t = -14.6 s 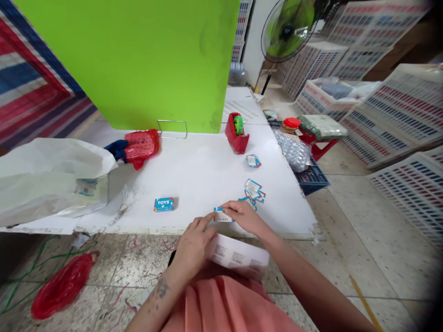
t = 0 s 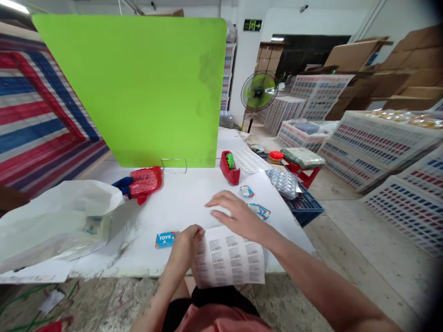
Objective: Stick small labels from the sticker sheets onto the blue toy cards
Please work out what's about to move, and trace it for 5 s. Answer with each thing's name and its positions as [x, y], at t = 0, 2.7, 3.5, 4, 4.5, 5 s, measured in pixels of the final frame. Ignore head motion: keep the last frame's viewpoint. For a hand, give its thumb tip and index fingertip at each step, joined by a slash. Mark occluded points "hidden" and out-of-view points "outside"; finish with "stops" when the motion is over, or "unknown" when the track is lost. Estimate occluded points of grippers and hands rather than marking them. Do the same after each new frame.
white sticker sheet: [227, 257] [204, 208] [198, 192] stops
stack of blue toy cards: [165, 240] [168, 238] [179, 239] [177, 243] [175, 244] [184, 250]
left hand: [197, 228]/[202, 238] [167, 248]/[171, 227] [182, 250]/[178, 229] [172, 255]/[174, 232] [177, 254]/[179, 244] [180, 258]/[184, 248]
right hand: [213, 213]/[203, 208] [224, 187]/[227, 180] [191, 244]/[183, 230] [180, 253]/[174, 230] [181, 249]/[176, 242] [190, 255]/[185, 249]

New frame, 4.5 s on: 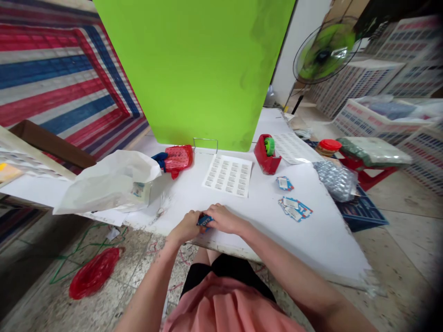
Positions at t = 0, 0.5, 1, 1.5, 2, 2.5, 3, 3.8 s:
stack of blue toy cards: [204, 220] [211, 228] [216, 227] [219, 228] [220, 226] [221, 223] [228, 229] [228, 226]
left hand: [203, 229]/[205, 220] [206, 232]/[210, 224] [209, 235]/[211, 219] [217, 231]/[215, 221] [218, 228]/[216, 220] [219, 239]/[225, 229] [216, 232]/[212, 218] [228, 227]/[218, 217]
right hand: [207, 225]/[203, 218] [215, 232]/[211, 226] [221, 233]/[215, 219] [222, 232]/[219, 220] [225, 228]/[221, 218] [228, 220]/[222, 223] [230, 225]/[223, 224] [232, 233]/[223, 215]

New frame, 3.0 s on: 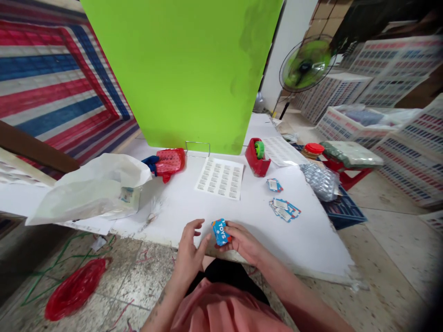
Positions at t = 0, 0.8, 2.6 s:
stack of blue toy cards: [221, 232] [221, 230] [223, 221]
left hand: [209, 236]/[205, 222] [221, 230]/[211, 221] [120, 195]/[125, 186]
right hand: [223, 228]/[216, 227] [225, 236]/[216, 218] [220, 265]/[221, 264]

